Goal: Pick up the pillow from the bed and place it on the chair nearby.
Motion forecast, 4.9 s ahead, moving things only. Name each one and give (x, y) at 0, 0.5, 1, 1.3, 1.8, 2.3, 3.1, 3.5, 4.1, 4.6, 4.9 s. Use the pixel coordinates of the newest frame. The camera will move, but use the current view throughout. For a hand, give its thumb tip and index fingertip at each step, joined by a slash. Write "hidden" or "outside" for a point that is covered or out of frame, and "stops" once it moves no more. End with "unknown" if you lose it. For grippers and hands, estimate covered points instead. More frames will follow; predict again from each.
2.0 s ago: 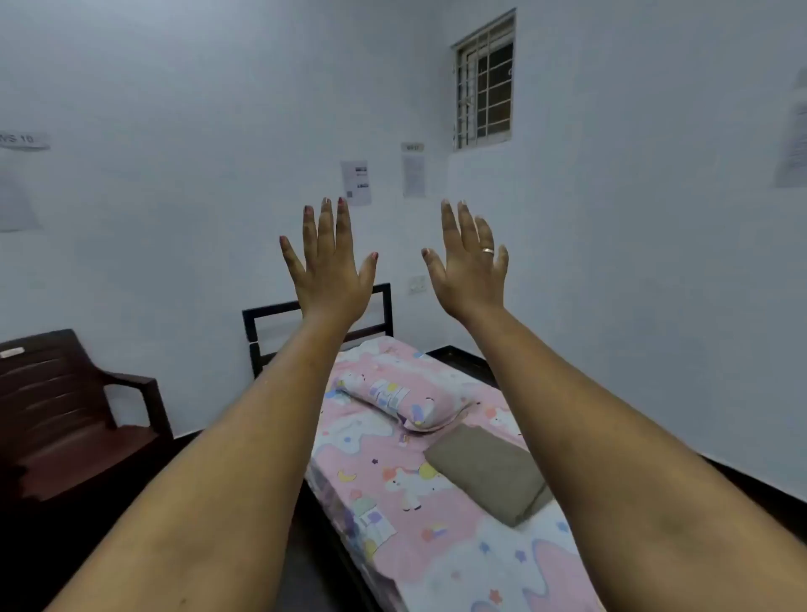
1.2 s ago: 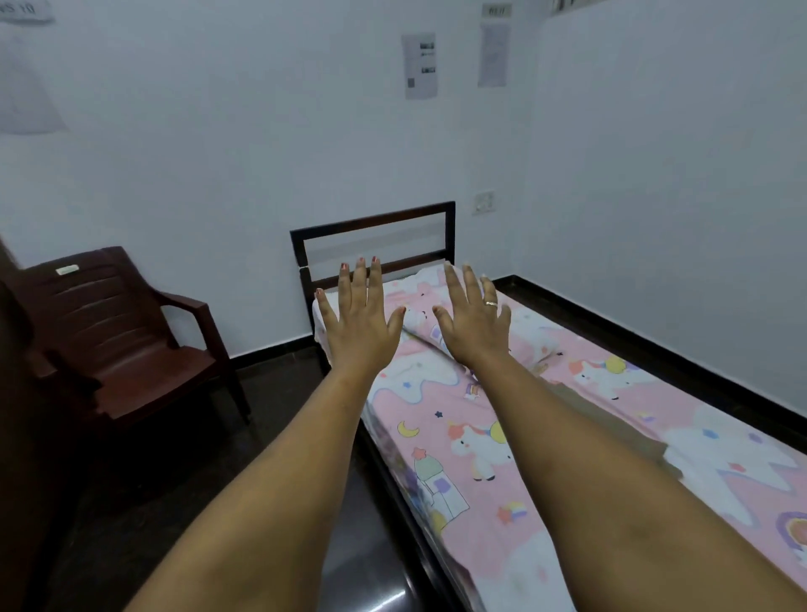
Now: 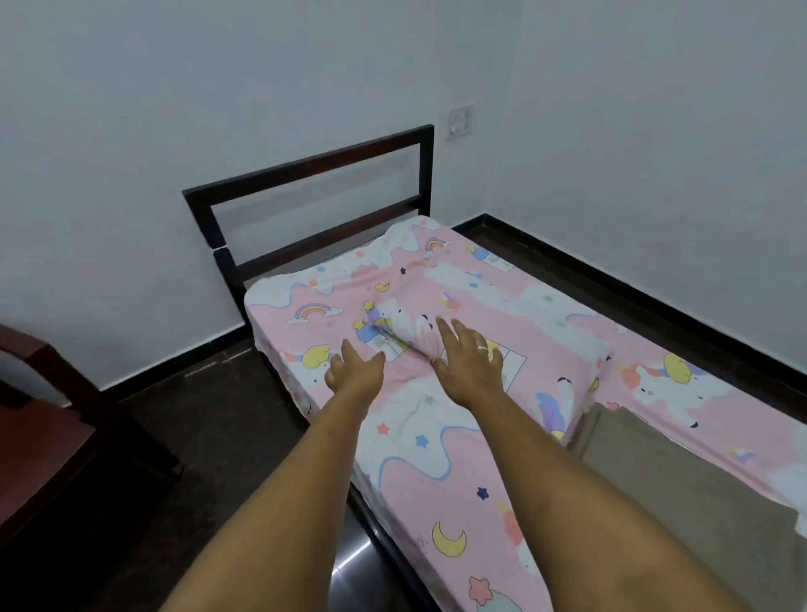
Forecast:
pink unicorn-print pillow: (498, 343) (498, 343) (498, 343) (498, 343) (481, 346) (479, 349) (320, 258) (139, 277) outside outside outside
left hand: (379, 350)/(343, 339) (398, 316)/(377, 317) (426, 323)/(410, 331) (442, 318)/(419, 337) (455, 329)/(415, 347) (445, 329)/(420, 344) (261, 250)/(244, 278) (44, 285)/(38, 316) outside outside outside
right hand: (436, 352)/(443, 315) (447, 309)/(455, 288) (472, 307)/(480, 294) (479, 300)/(489, 289) (478, 300)/(501, 293) (477, 303)/(489, 306) (316, 198)/(326, 198) (107, 209)/(124, 207) outside outside outside

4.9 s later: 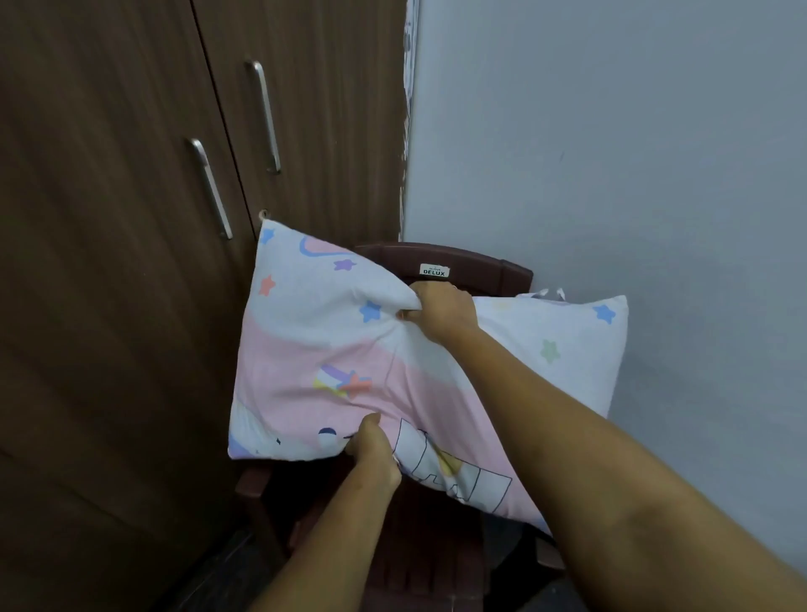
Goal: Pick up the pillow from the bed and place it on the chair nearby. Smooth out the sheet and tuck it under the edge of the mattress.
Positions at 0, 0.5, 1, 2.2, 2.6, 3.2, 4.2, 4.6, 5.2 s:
pink unicorn-print pillow: (422, 385) (405, 362) (398, 361) (423, 356) (423, 356) hidden hidden hidden hidden
left hand: (384, 415)/(378, 421) (396, 392)/(390, 405) (417, 329)/(409, 303) (556, 438)/(593, 415) outside outside outside outside outside
right hand: (399, 311)/(408, 302) (412, 308)/(419, 297) (474, 317)/(488, 300) (611, 435)/(619, 414) outside outside outside outside outside

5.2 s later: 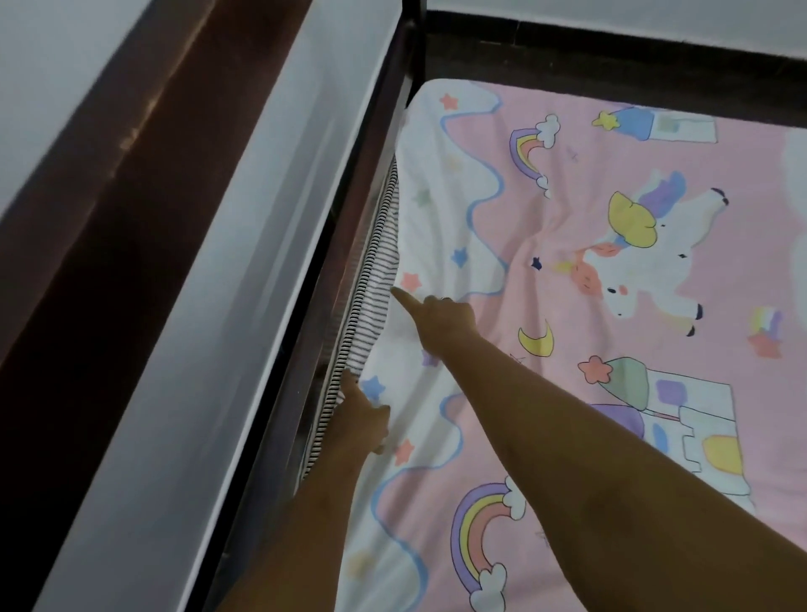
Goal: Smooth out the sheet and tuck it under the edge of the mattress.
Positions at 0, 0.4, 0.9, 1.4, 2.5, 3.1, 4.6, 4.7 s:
pink unicorn-print bed sheet: (618, 347) (602, 329) (584, 329) (562, 367) (693, 545) (698, 546) outside outside
left hand: (384, 409)/(354, 368) (356, 376)/(362, 381) (350, 388)/(325, 397) (320, 551)/(296, 551) outside outside outside outside
right hand: (431, 326)/(395, 276) (389, 294)/(381, 281) (327, 332)/(323, 306) (305, 484)/(310, 460) outside outside outside outside

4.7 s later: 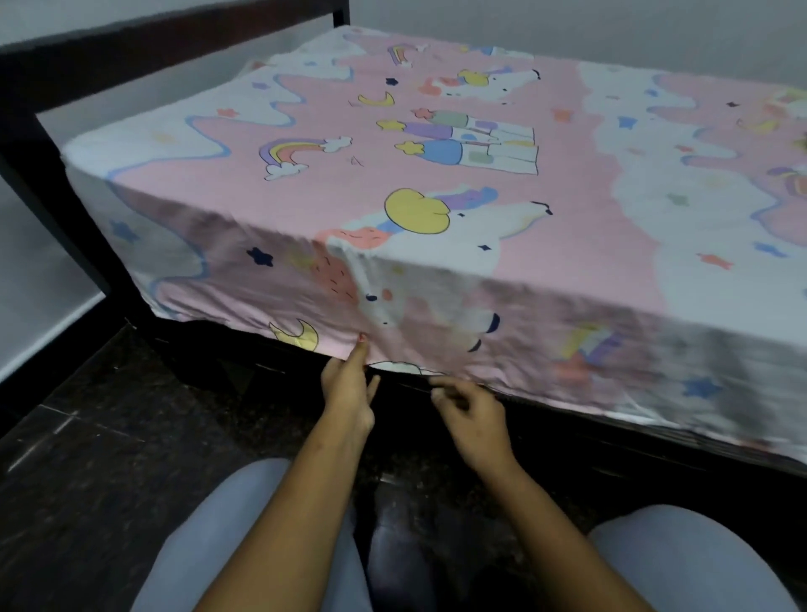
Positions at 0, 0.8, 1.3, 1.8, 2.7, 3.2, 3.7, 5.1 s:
pink unicorn-print bed sheet: (567, 189) (621, 191) (737, 194) (754, 201) outside outside outside outside
left hand: (367, 339)/(367, 348) (451, 364)/(443, 386) (594, 385)/(586, 388) (734, 351)/(719, 369) outside outside outside outside
right hand: (434, 395)/(428, 383) (495, 390)/(490, 416) (776, 397)/(733, 394) (782, 424)/(759, 424) outside outside outside outside

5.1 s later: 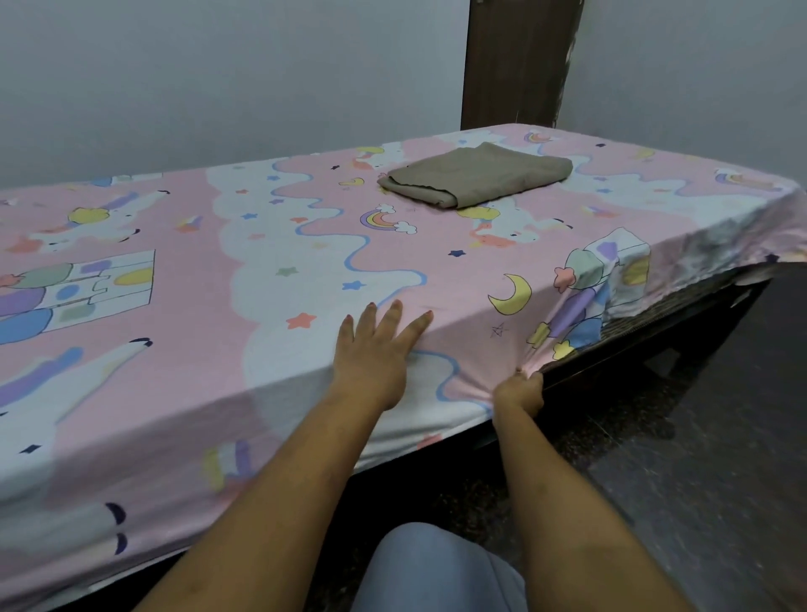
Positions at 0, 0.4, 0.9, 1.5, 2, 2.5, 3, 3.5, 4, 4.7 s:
pink unicorn-print bed sheet: (353, 246) (347, 246) (331, 239) (309, 247) (300, 249) (270, 262) (263, 268) (312, 237) (328, 210) (412, 60)
left hand: (394, 353)/(423, 301) (387, 361)/(417, 303) (270, 298)/(286, 277) (286, 366)/(277, 335) (302, 384)/(274, 324) (253, 390)/(260, 341) (228, 380)/(230, 378) (337, 304)/(347, 294) (341, 312)/(337, 303) (530, 241)/(525, 249)
right hand: (524, 374)/(524, 378) (512, 387)/(515, 393) (413, 270)/(419, 249) (379, 319)/(428, 297) (326, 355)/(353, 326) (254, 383)/(283, 344) (344, 312)/(362, 322) (353, 284)/(356, 288) (358, 289)/(368, 271) (663, 251)/(648, 286)

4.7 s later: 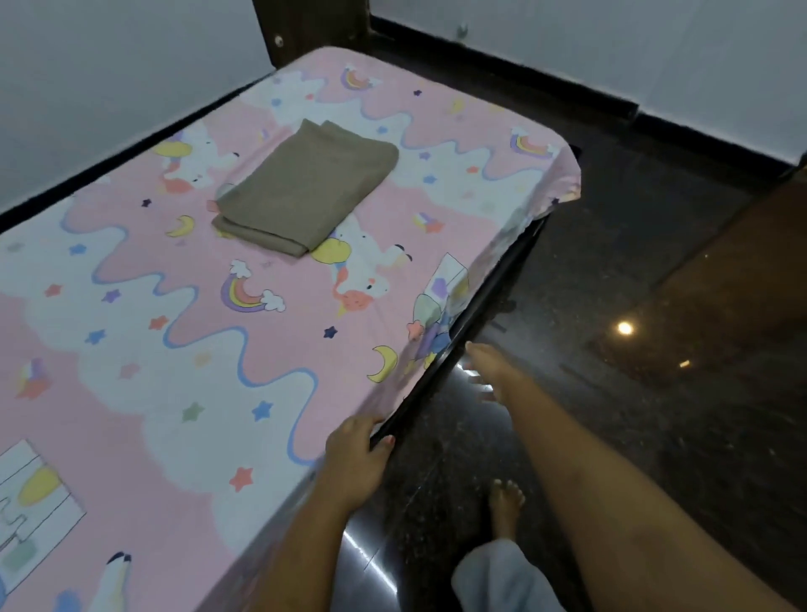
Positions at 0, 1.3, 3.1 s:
pink unicorn-print bed sheet: (240, 309) (371, 251) (448, 165)
left hand: (387, 437)/(385, 419) (457, 285)/(461, 250) (551, 172)/(541, 147)
right hand: (469, 343)/(466, 353) (496, 299)/(498, 304) (557, 173)/(544, 188)

